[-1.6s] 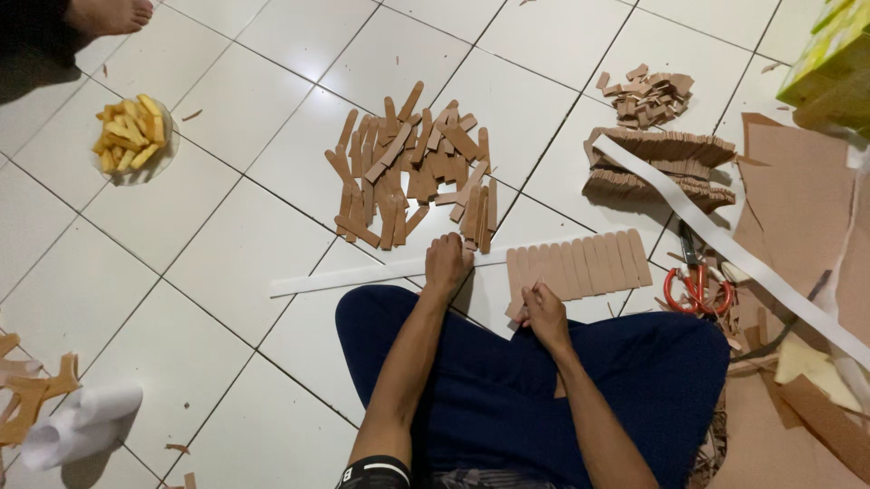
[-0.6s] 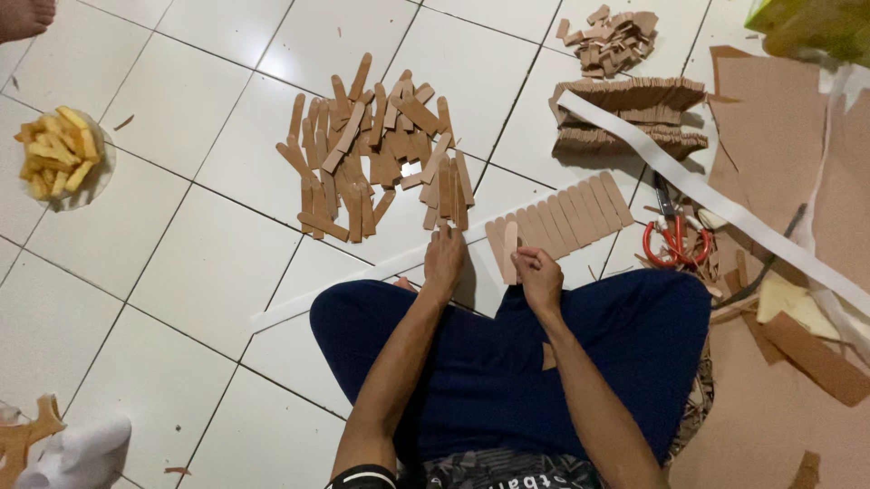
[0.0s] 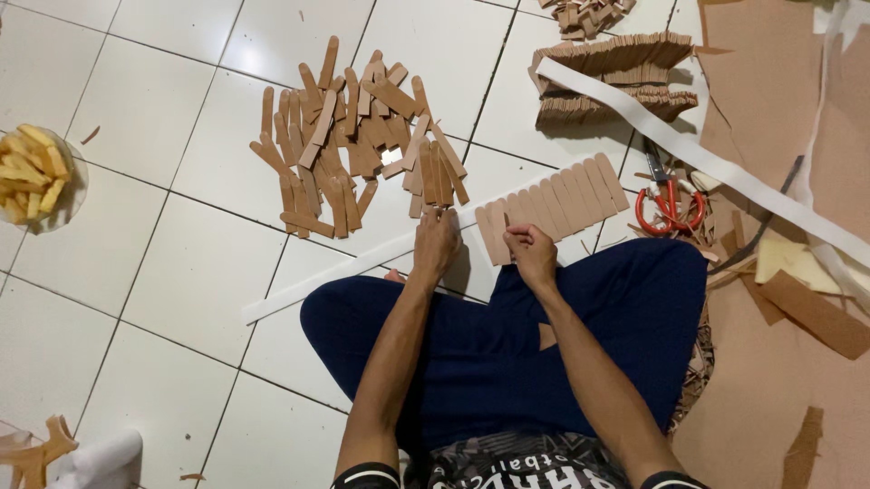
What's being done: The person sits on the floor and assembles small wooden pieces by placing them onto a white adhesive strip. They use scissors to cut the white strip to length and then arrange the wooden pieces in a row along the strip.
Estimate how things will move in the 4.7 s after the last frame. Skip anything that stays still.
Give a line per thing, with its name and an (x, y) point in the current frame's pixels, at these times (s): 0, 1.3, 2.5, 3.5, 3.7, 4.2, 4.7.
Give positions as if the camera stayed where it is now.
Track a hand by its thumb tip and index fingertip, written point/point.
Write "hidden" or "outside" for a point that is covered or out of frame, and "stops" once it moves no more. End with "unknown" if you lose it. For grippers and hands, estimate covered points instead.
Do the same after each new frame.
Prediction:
white adhesive strip with row of tan pieces: (466, 217) (464, 223) (472, 218) (424, 231) stops
tan round-tipped stick: (508, 231) (483, 243) (500, 238) stops
tan round-tipped stick: hidden hidden hidden (477, 197) (475, 229) stops
left hand: (452, 229)/(453, 214) (458, 244)/(463, 229) (466, 232)/(465, 211) (477, 200)/(474, 197) (474, 231)/(467, 230) (476, 218)/(471, 206) (470, 216)/(464, 207)
right hand: (506, 235)/(509, 230) (489, 245)/(493, 241) (485, 243)/(492, 244) (490, 221)/(492, 210) (476, 229)/(475, 224) (480, 227)/(480, 221) (486, 231)/(488, 223)

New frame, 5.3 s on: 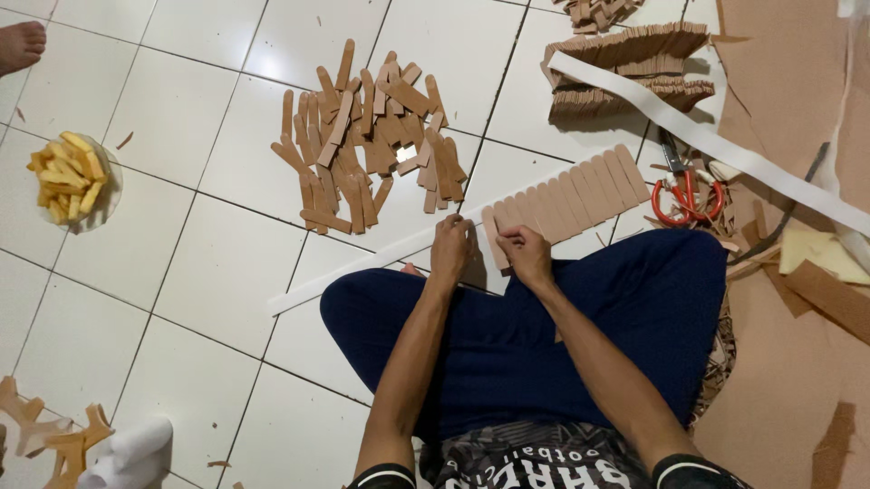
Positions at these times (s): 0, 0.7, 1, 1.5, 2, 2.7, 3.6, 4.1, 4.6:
white adhesive strip with row of tan pieces: (473, 217) (471, 224) (470, 224) (470, 224) (469, 224) (511, 204) stops
tan round-tipped stick: (496, 236) (546, 199) stops
tan round-tipped stick: hidden (486, 234) (486, 233) (488, 233) (528, 212) stops
pale tan stick: hidden hidden hidden hidden hidden hidden (453, 183) (497, 174) (484, 150)
tan round-tipped stick: hidden hidden hidden hidden hidden hidden (439, 184) (473, 226) (572, 205)
left hand: (471, 234)/(471, 226) (469, 238)/(470, 230) (470, 237)/(470, 230) (468, 246)/(477, 225) (476, 245)/(480, 223) (481, 229)/(484, 209) (456, 212)/(452, 209) (480, 241)/(477, 240) (490, 237)/(487, 213)
right hand: (499, 239)/(503, 235) (492, 243)/(497, 240) (492, 243)/(497, 240) (493, 243)/(498, 241) (577, 196)/(577, 157) (561, 189)/(567, 170) (503, 232)/(511, 217) (505, 190)/(508, 184) (566, 205)/(557, 208)

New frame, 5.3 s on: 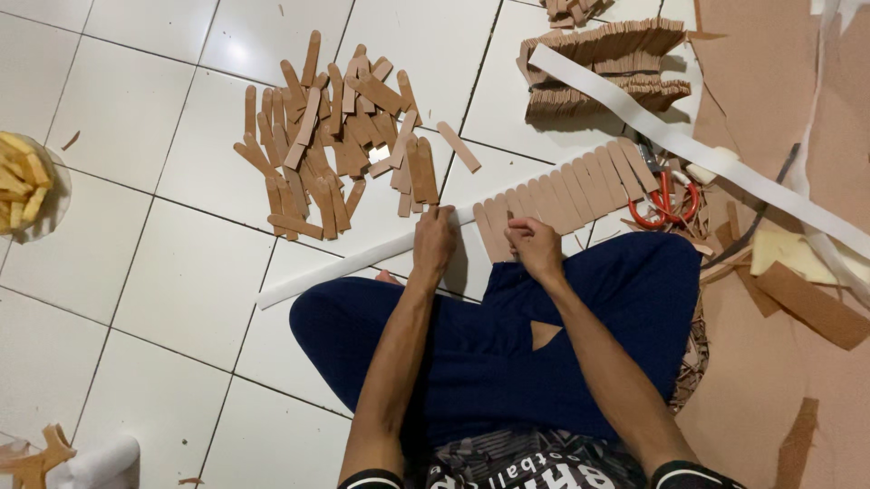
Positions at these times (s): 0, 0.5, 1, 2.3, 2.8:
tan round-tipped stick: (513, 234) (477, 241) stops
brown round-tipped stick: hidden hidden (429, 170) (413, 166) (403, 170)
left hand: (450, 225)/(451, 207) (454, 242)/(451, 220) (455, 249)/(457, 227) (430, 179)/(405, 135) (404, 181)/(399, 183)
right hand: (507, 229)/(509, 225) (482, 241)/(485, 236) (482, 240)/(488, 237) (478, 235)/(486, 232) (475, 238)/(484, 235)

